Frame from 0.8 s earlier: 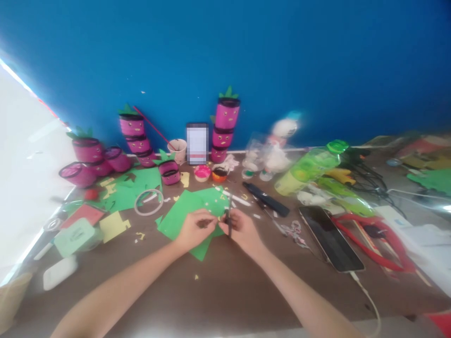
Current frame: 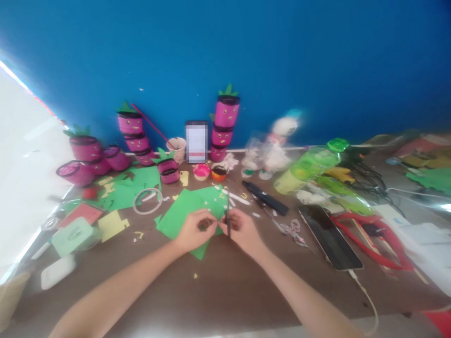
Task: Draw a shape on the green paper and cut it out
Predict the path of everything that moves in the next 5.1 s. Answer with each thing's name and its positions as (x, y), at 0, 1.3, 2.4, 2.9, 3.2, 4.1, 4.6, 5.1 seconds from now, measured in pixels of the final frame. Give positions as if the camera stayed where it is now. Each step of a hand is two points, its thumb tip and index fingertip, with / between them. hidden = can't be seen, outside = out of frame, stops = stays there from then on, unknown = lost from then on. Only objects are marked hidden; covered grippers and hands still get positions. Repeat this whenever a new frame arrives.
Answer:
black-handled scissors: (228, 215) (222, 220) (220, 226) (221, 226) (221, 226) (220, 226) (221, 227) (233, 205)
small yellow paper piece: (218, 223) (206, 206) stops
left hand: (214, 224)/(217, 227) (205, 209)/(204, 211) (205, 210)/(206, 212) (206, 210)/(206, 212) (207, 210)/(206, 213) (207, 209)/(206, 212) (206, 208)/(205, 210) (205, 207)/(204, 209)
right hand: (217, 229)/(223, 221) (217, 232)/(232, 238) (216, 233)/(233, 237) (215, 238)/(232, 236) (215, 237)/(233, 236) (216, 236)/(232, 237) (214, 239)/(232, 237) (217, 214)/(224, 211)

